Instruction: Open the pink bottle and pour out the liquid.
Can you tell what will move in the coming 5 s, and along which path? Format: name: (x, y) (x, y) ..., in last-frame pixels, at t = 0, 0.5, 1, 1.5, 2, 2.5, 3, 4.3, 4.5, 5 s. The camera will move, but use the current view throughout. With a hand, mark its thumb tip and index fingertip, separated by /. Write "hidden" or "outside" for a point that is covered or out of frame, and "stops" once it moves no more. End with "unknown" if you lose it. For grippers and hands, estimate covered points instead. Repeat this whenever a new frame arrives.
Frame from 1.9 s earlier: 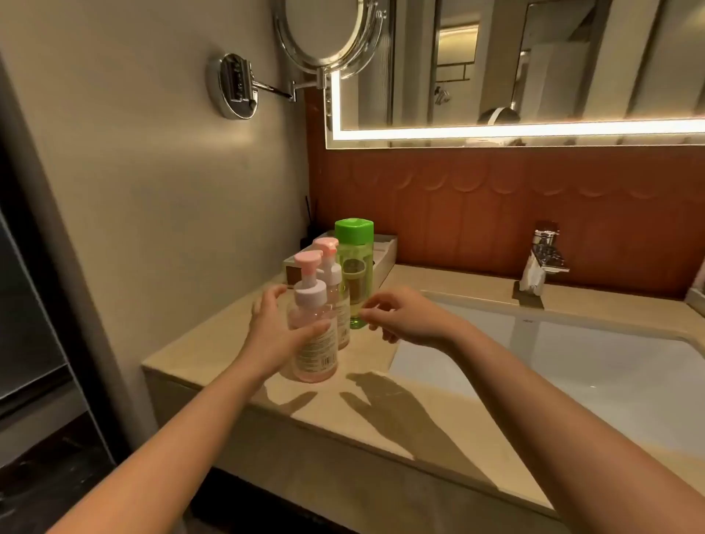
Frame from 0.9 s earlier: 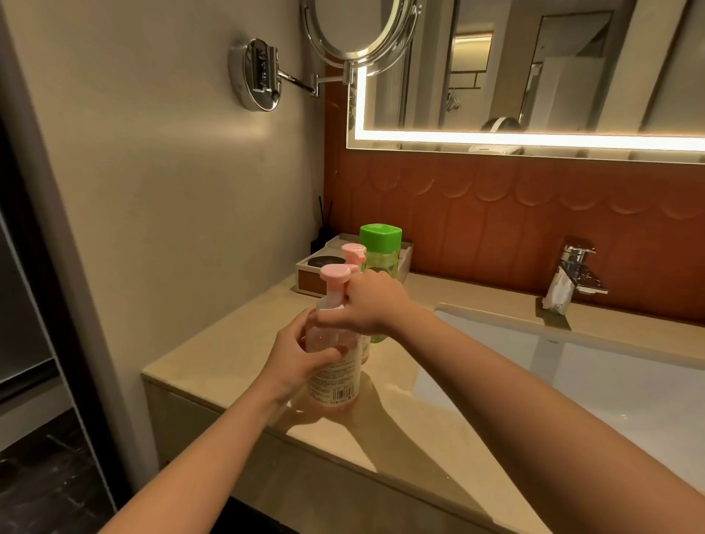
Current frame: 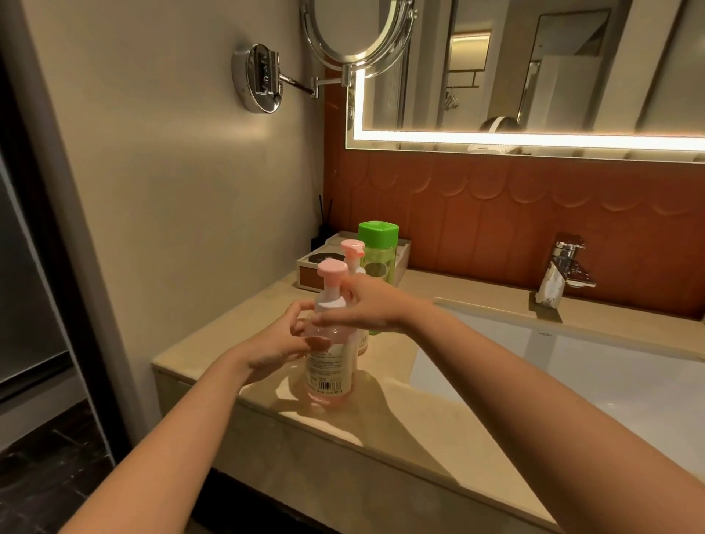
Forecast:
clear pink soap bottle: (329, 364) (329, 366) (328, 366) (326, 366) (326, 366) (328, 363) (325, 358) (324, 356) (312, 350) (302, 328)
pink and white pump head: (332, 286) (330, 288) (328, 290) (330, 287) (325, 287) (332, 282) (353, 246) (438, 268) (452, 276) (411, 329)
left hand: (332, 347)/(331, 302) (333, 351)/(312, 302) (347, 342)/(324, 304) (343, 342)/(327, 307) (339, 346)/(324, 307) (333, 350)/(325, 306) (344, 347)/(327, 306) (343, 344)/(324, 304) (333, 337)/(312, 298) (319, 312)/(295, 281)
right hand: (310, 314)/(320, 305) (312, 312)/(320, 287) (317, 309)/(318, 295) (298, 312)/(321, 297) (313, 311)/(317, 292) (308, 304)/(322, 290) (340, 246)/(344, 239) (435, 255)/(443, 261) (455, 259)/(455, 271) (401, 308)/(414, 326)

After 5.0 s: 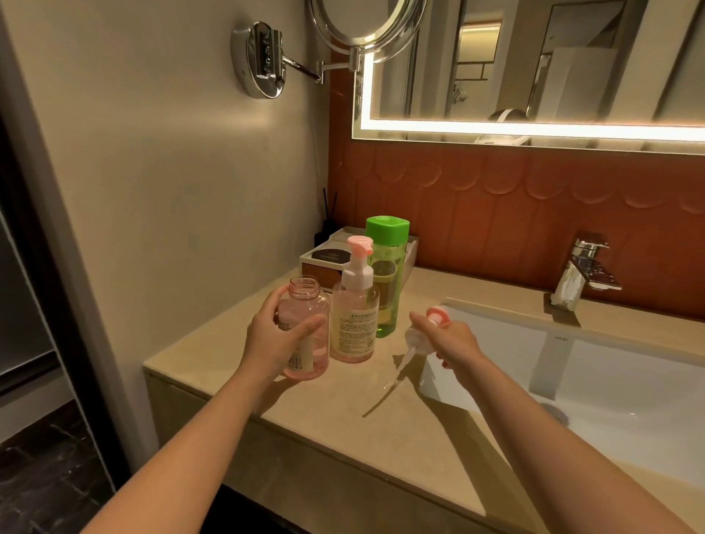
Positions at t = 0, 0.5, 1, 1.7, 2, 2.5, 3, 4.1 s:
pink and white pump head: (423, 335) (402, 336) (406, 341) (414, 344) stops
clear pink soap bottle: (355, 324) (355, 324) (355, 324) (353, 324) (353, 324) (362, 306) (452, 353) (500, 436)
pink and white pump head: (359, 263) (359, 263) (359, 263) (350, 258) (350, 260) (374, 234) (572, 272) (679, 400)
left hand: (323, 314)/(297, 280) (325, 308)/(296, 274) (327, 305)/(292, 267) (317, 300)/(288, 263) (325, 300)/(309, 272) (366, 309)/(340, 266) (467, 355)/(438, 307) (537, 425)/(503, 360)
right hand: (411, 311)/(424, 330) (395, 313)/(406, 336) (402, 303)/(412, 307) (339, 281)/(357, 261) (337, 284)/(350, 269) (354, 258)/(366, 246) (443, 278)/(447, 263) (463, 355)/(509, 367)

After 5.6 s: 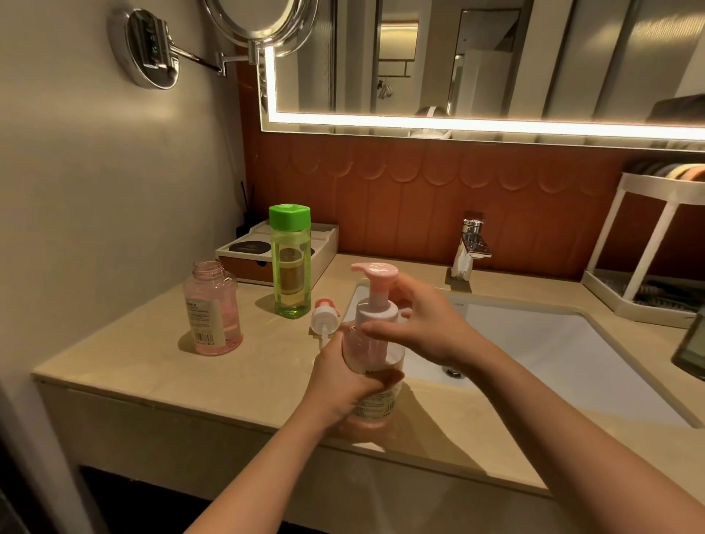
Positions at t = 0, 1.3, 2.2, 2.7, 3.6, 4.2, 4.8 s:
clear pink soap bottle: (373, 377) (373, 375) (373, 368) (373, 369) (371, 371) (259, 323) (237, 334)
pink and white pump head: (378, 297) (382, 297) (410, 257) (438, 251) (479, 265) (401, 269) (291, 299)
left hand: (398, 372)/(374, 326) (402, 372)/(377, 326) (402, 372)/(377, 324) (402, 373)/(376, 327) (409, 379)/(376, 328) (287, 316)/(254, 281) (254, 326)/(206, 299)
right hand: (356, 322)/(359, 274) (358, 326)/(366, 280) (400, 253)/(391, 248) (432, 242)/(417, 249) (480, 247)/(467, 258) (389, 258)/(399, 274) (274, 300)/(288, 296)

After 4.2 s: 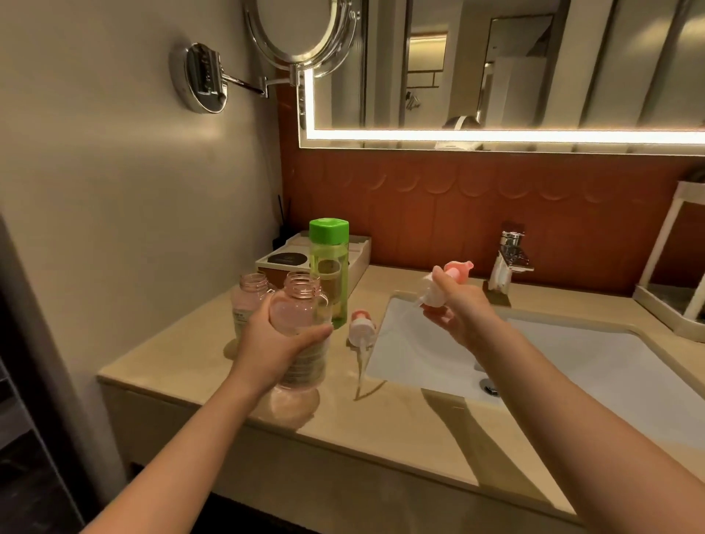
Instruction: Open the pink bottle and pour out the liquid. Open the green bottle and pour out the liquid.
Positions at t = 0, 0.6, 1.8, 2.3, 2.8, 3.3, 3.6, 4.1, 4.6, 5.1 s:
clear pink soap bottle: (301, 334) (278, 343) (284, 331) (277, 337) (277, 337) hidden hidden hidden hidden hidden
pink and white pump head: (443, 283) (331, 311) (315, 343) (315, 343) (315, 343) hidden hidden hidden hidden hidden
left hand: (333, 329)/(302, 294) (299, 337)/(253, 309) (298, 314)/(288, 307) (462, 358)/(465, 362) (647, 400)/(648, 407) outside outside outside outside outside
right hand: (431, 272)/(439, 288) (315, 312)/(328, 308) (347, 315)/(349, 318) (509, 364)/(501, 364) outside outside outside outside outside outside

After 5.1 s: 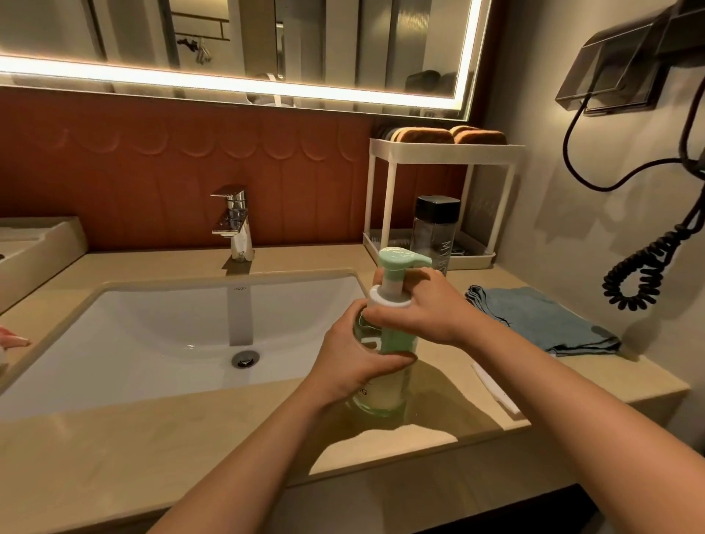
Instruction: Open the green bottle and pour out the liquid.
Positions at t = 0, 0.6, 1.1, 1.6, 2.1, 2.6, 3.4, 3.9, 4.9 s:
green and white pump head: (393, 279) (390, 276) (388, 278) (388, 279) (388, 281) (393, 277) (423, 237) (453, 237) (460, 312)
right hand: (358, 311)/(367, 292) (353, 304)/(381, 270) (358, 301)/(385, 267) (357, 311)/(385, 285) (379, 312)/(380, 262) (376, 306)/(375, 266) (406, 248)/(409, 233) (447, 234)/(437, 231) (447, 304)/(455, 317)

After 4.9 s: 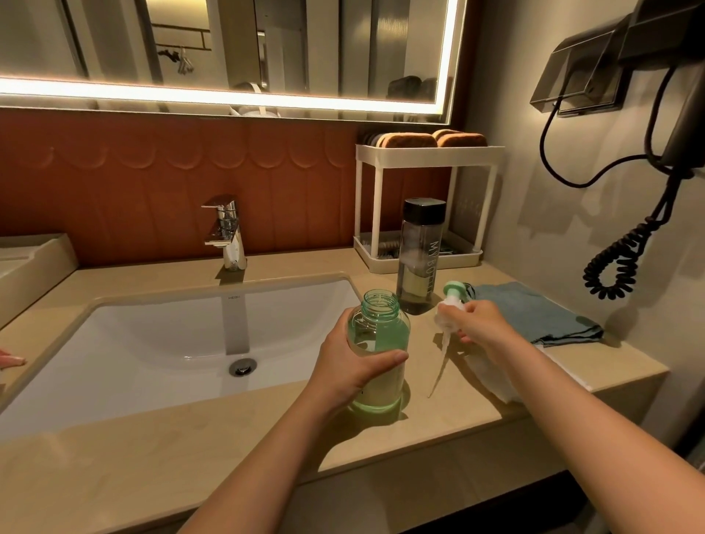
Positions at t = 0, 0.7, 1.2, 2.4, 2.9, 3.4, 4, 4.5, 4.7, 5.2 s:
clear green soap bottle: (378, 355) (389, 347) (409, 310) (411, 299) stops
green and white pump head: (451, 309) (449, 326) (454, 330) stops
gray bottle with black cap: (419, 255) (419, 255) (419, 255) (402, 194) (401, 186) (395, 186) (388, 188) (385, 184) stops
left hand: (408, 352)/(380, 309) (420, 340)/(388, 299) (430, 294)/(390, 268) (426, 241)/(407, 218) (412, 238)/(403, 222) stops
right hand: (438, 302)/(446, 315) (438, 315)/(456, 327) (438, 234)/(462, 221) (381, 210)/(405, 195) (392, 214)/(375, 194) (384, 211)/(377, 192) (366, 211)/(389, 196) (382, 213)/(382, 202) (396, 219)/(378, 205) (376, 204)/(395, 193)

